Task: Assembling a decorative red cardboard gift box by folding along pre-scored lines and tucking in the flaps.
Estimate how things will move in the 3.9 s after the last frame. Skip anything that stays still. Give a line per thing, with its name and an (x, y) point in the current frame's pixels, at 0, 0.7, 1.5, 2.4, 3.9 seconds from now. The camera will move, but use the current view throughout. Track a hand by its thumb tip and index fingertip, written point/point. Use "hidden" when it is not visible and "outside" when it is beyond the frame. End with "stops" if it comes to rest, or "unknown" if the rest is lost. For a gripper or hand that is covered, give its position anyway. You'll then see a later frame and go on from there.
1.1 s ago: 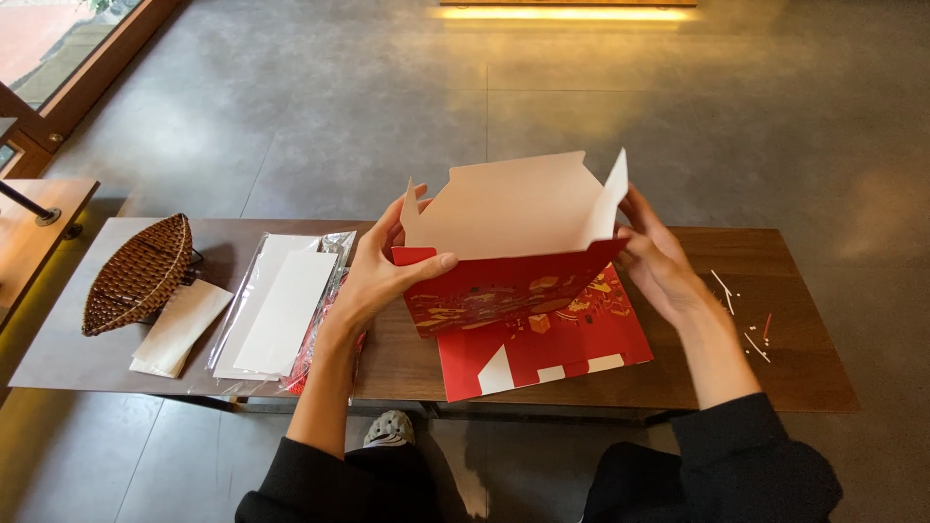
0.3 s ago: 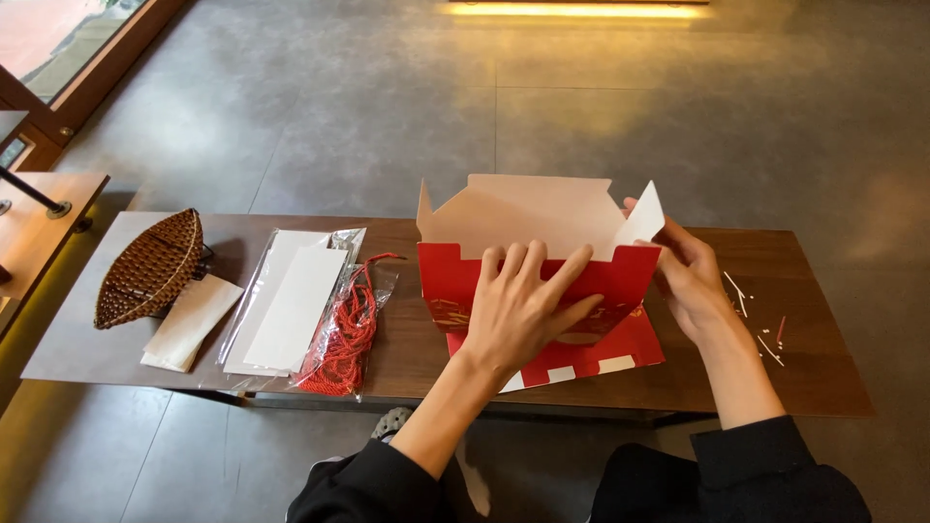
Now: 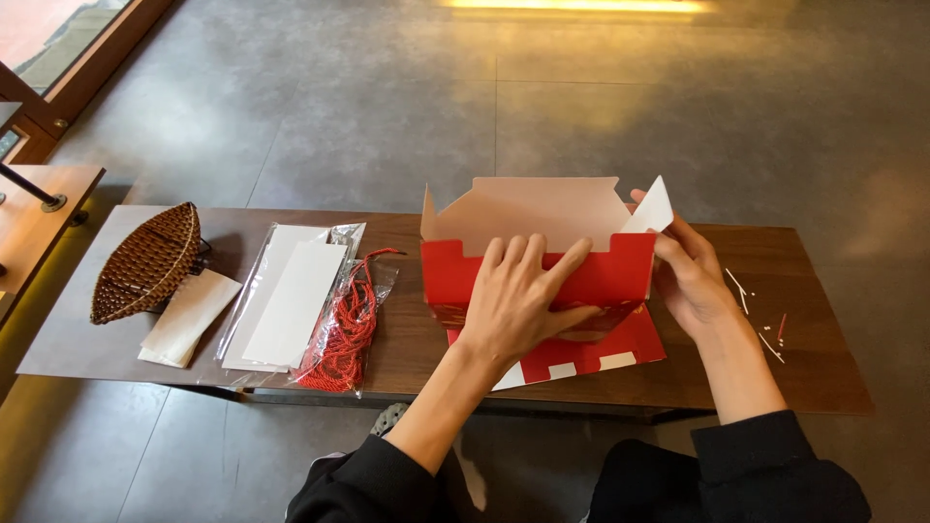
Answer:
red decorated cardboard gift box: (538, 267) (543, 272) (480, 196) (515, 220) (529, 214)
left hand: (586, 306)/(584, 240) (571, 337)/(598, 234) (372, 173)/(392, 205) (425, 187)/(425, 238) (453, 188)/(417, 182)
right hand: (642, 233)/(634, 198) (672, 221)/(654, 193) (646, 252)/(575, 217) (670, 249)/(629, 245) (642, 246)/(656, 220)

